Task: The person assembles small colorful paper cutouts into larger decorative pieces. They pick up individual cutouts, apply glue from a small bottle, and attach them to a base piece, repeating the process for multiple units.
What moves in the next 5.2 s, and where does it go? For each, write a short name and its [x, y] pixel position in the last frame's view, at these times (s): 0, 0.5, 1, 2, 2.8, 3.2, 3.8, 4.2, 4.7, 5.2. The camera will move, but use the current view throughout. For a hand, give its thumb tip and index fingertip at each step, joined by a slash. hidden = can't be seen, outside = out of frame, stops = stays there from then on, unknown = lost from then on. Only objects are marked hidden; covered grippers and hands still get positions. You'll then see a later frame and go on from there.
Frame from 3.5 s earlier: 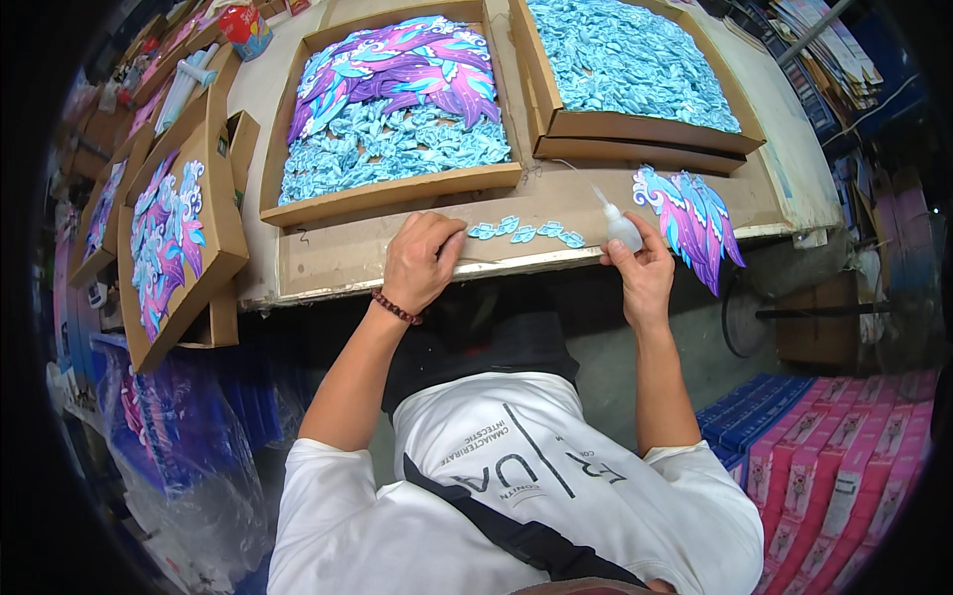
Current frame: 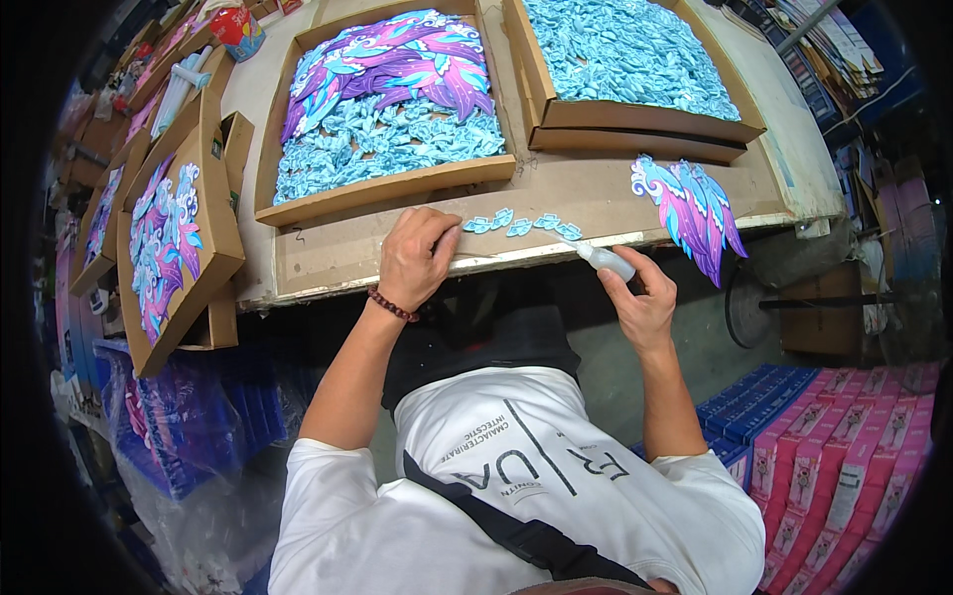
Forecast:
small glue bottle: [608, 262] [606, 262] [615, 261] [620, 261] [594, 176] stops
small light-blue cutout: [476, 225] [476, 225] [476, 225] [476, 225] [476, 225] [476, 225] [468, 219] [471, 227] [476, 232] [517, 262]
purple and blue wing cutout: [672, 207] [672, 207] [672, 207] [672, 207] [672, 207] [672, 207] [688, 219] [690, 215] [679, 211] [544, 303]
left hand: [454, 229]/[456, 224] [454, 229]/[456, 224] [454, 229]/[456, 224] [454, 229]/[456, 224] [454, 228]/[454, 222] [462, 220]/[461, 214] [460, 211]/[456, 208] [465, 217]/[464, 224] [468, 226]/[468, 228] [504, 250]/[509, 253]
right hand: [604, 272]/[617, 249] [603, 271]/[616, 248] [608, 271]/[621, 249] [612, 270]/[628, 246] [590, 184]/[601, 167] [585, 187]/[599, 163] [633, 185]/[641, 165] [628, 193]/[648, 182] [679, 187]/[681, 156] [534, 259]/[537, 249]

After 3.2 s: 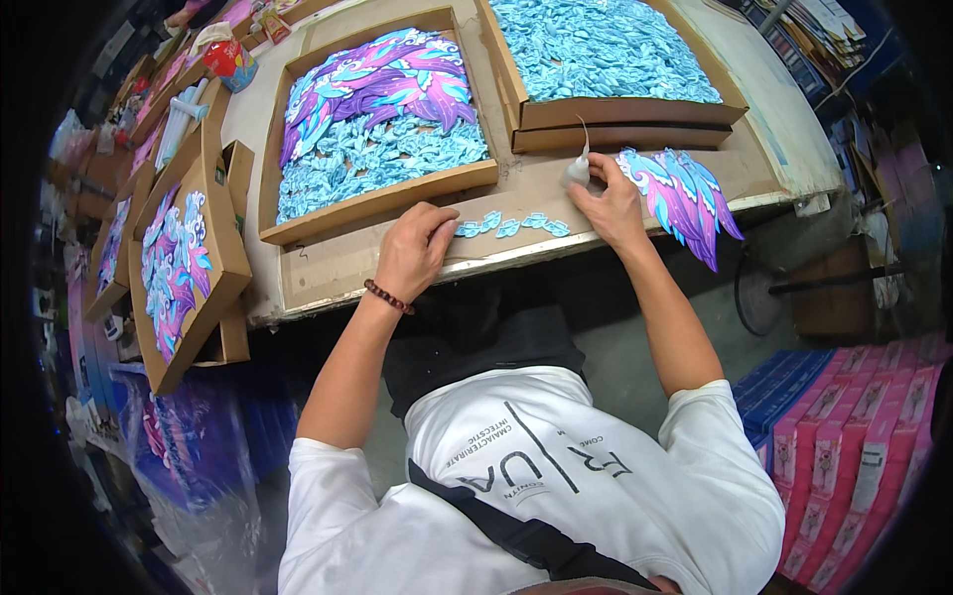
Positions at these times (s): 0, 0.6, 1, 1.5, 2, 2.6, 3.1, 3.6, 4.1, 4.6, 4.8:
small light-blue cutout: [468, 229] [459, 225] [461, 231] [466, 235] [506, 261] [513, 258] [510, 255] [515, 268] [521, 274] [518, 279] [509, 286]
purple and blue wing cutout: [661, 196] [677, 206] [681, 203] [663, 197] [536, 299] [534, 304] [521, 306] [506, 315] hidden hidden hidden
left hand: [454, 226]/[453, 220] [452, 219]/[448, 216] [455, 223]/[455, 230] [458, 230]/[459, 233] [494, 251]/[500, 254] [494, 252]/[504, 254] [508, 272]/[504, 257] [516, 281]/[510, 268] [514, 287]/[508, 279] [509, 295]/[508, 282] [500, 294]/[498, 285]
right hand: [572, 184]/[584, 160] [619, 178]/[625, 158] [616, 187]/[635, 174] [659, 173]/[659, 142] [523, 257]/[526, 248] [528, 255]/[532, 250] [524, 257]/[527, 253] [518, 265]/[516, 264] [525, 274]/[518, 266] [511, 280]/[513, 272] [507, 297]/[502, 273]

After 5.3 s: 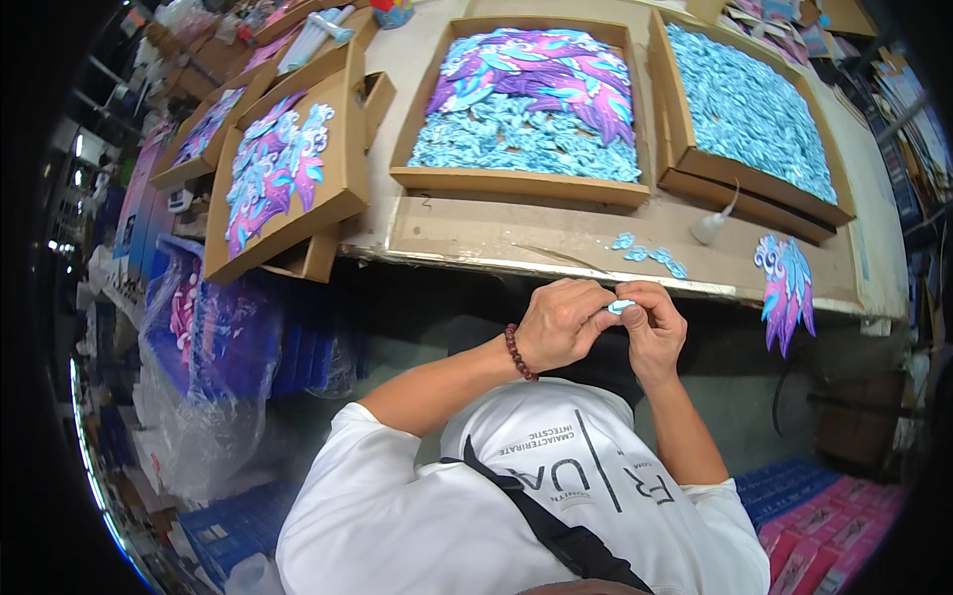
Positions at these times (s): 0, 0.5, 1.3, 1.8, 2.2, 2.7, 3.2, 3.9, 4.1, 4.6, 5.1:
small light-blue cutout: [621, 306] [339, 107] hidden hidden hidden hidden hidden hidden hidden hidden hidden
small light-blue cutout: [622, 241] [622, 241] [620, 241] [618, 241] [618, 241] [641, 263] [649, 276] [647, 275] [650, 279] [655, 297] [652, 308]
purple and blue wing cutout: [791, 286] [791, 286] [791, 286] [794, 276] [799, 271] [690, 322] [655, 321] [642, 325] [632, 318] [617, 313] [599, 307]
left hand: [616, 316]/[614, 303] [336, 111]/[333, 95] [620, 237]/[614, 227] [614, 231]/[611, 226] [616, 232]/[610, 238] [634, 256]/[630, 259] [638, 263]/[638, 271] [641, 287]/[639, 273] [645, 290]/[642, 275] [644, 305]/[646, 290] [630, 313]/[635, 305]
right hand: [623, 305]/[620, 299] [708, 286]/[697, 281] [770, 267]/[795, 260] [772, 256]/[782, 250] [809, 245]/[811, 235] [697, 279]/[695, 258] [662, 280]/[661, 276] [658, 282]/[658, 284] [653, 283]/[651, 270] [657, 296]/[654, 288] [639, 312]/[648, 298]

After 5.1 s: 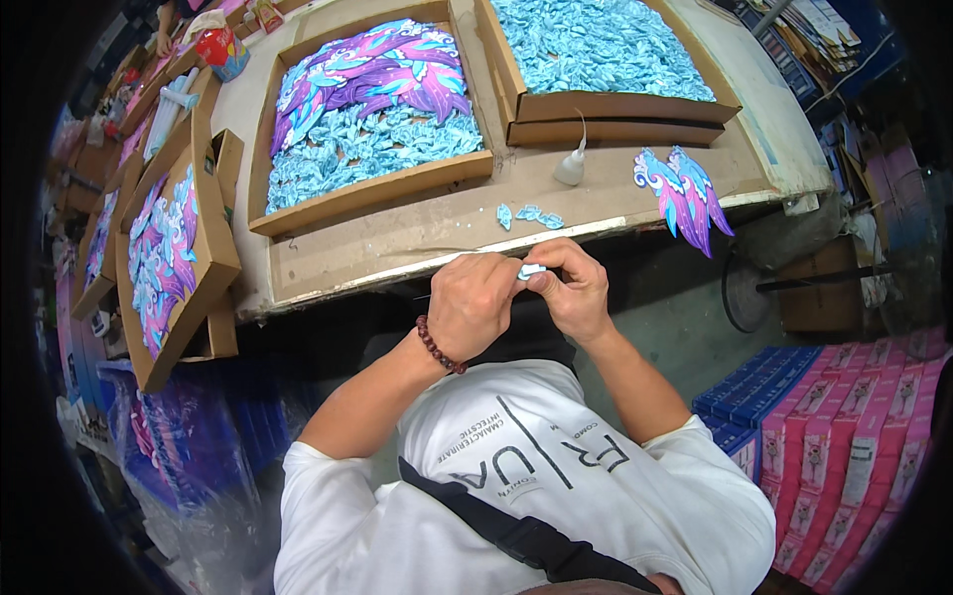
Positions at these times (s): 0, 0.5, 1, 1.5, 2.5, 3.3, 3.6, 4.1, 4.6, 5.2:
small light-blue cutout: [532, 271] [419, 242] [455, 276] [483, 297] hidden hidden hidden hidden hidden hidden
small light-blue cutout: [503, 217] [503, 217] [503, 217] [503, 217] [503, 217] [501, 223] [503, 227] [529, 248] stops
purple and blue wing cutout: [467, 293] [444, 294] [460, 297] hidden hidden hidden hidden hidden hidden hidden
left hand: [514, 282]/[515, 273] [413, 250]/[444, 250] [454, 288]/[456, 274] [472, 301]/[478, 285] [498, 213]/[487, 205] [496, 217]/[488, 214] [492, 219]/[491, 227] [515, 234]/[512, 244] [513, 241]/[521, 247] [515, 247]/[525, 249]
right hand: [522, 278]/[529, 261] [543, 248]/[525, 243] [474, 296]/[479, 255] [478, 302]/[484, 288] [635, 216]/[632, 214] [661, 208]/[662, 207] [646, 214]/[646, 212] [543, 278]/[552, 242] [533, 273]/[540, 243] [533, 277]/[541, 243]

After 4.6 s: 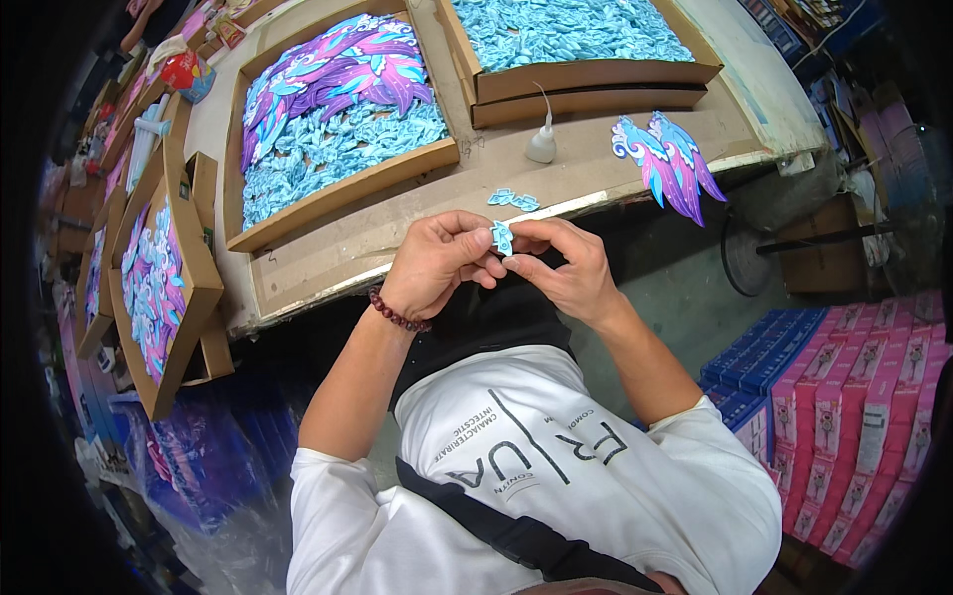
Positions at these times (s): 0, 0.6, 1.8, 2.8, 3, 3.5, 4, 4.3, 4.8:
small light-blue cutout: [502, 238] [503, 237] [476, 243] [469, 246] [480, 257] [463, 268] [471, 270] [473, 269] hidden
purple and blue wing cutout: [651, 164] [651, 164] [648, 152] [666, 197] [602, 246] [558, 253] [542, 279] [540, 276] [532, 280]
left hand: [485, 230]/[494, 234] [487, 236]/[499, 236] [467, 240]/[470, 245] [481, 234]/[483, 238] [490, 239]/[490, 243] [478, 247]/[478, 252] [484, 251]/[484, 255] stops
right hand: [509, 261]/[514, 229] [509, 265]/[515, 229] [625, 145]/[639, 132] [668, 144]/[658, 117] [594, 190]/[585, 169] [551, 185]/[538, 169] [526, 201]/[517, 192] [524, 203]/[515, 196] [515, 210]/[510, 202]

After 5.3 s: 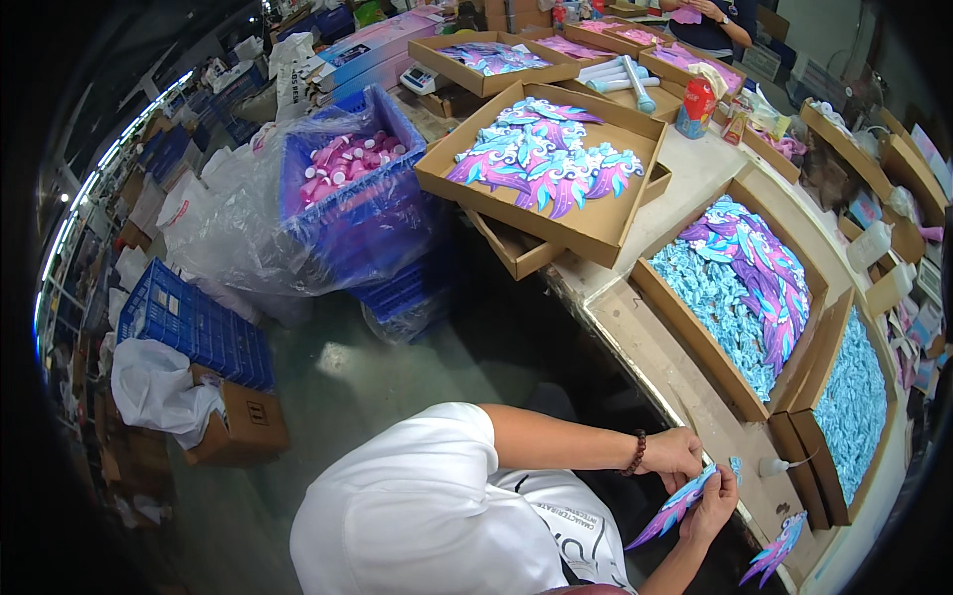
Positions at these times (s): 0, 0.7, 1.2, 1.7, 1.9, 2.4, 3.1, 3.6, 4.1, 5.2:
purple and blue wing cutout: [675, 507] [676, 508] [676, 509] [679, 507] [672, 504] [670, 503] [663, 487] [658, 487] [669, 485] hidden
left hand: [701, 475]/[692, 474] [694, 469]/[689, 468] [695, 465]/[690, 465] [698, 465]/[701, 464] [689, 459]/[697, 459] [688, 457]/[691, 459] [687, 472]/[694, 460] [688, 473]/[696, 461] [690, 479]/[686, 475] [688, 465]/[700, 451]
right hand: [716, 473]/[715, 467] [718, 475]/[716, 463] [720, 476]/[719, 467] [714, 474]/[714, 467] [704, 475]/[707, 464] [700, 470]/[700, 460] [697, 467]/[696, 461] [702, 464]/[700, 465] [705, 472]/[698, 468] [701, 471]/[701, 449]

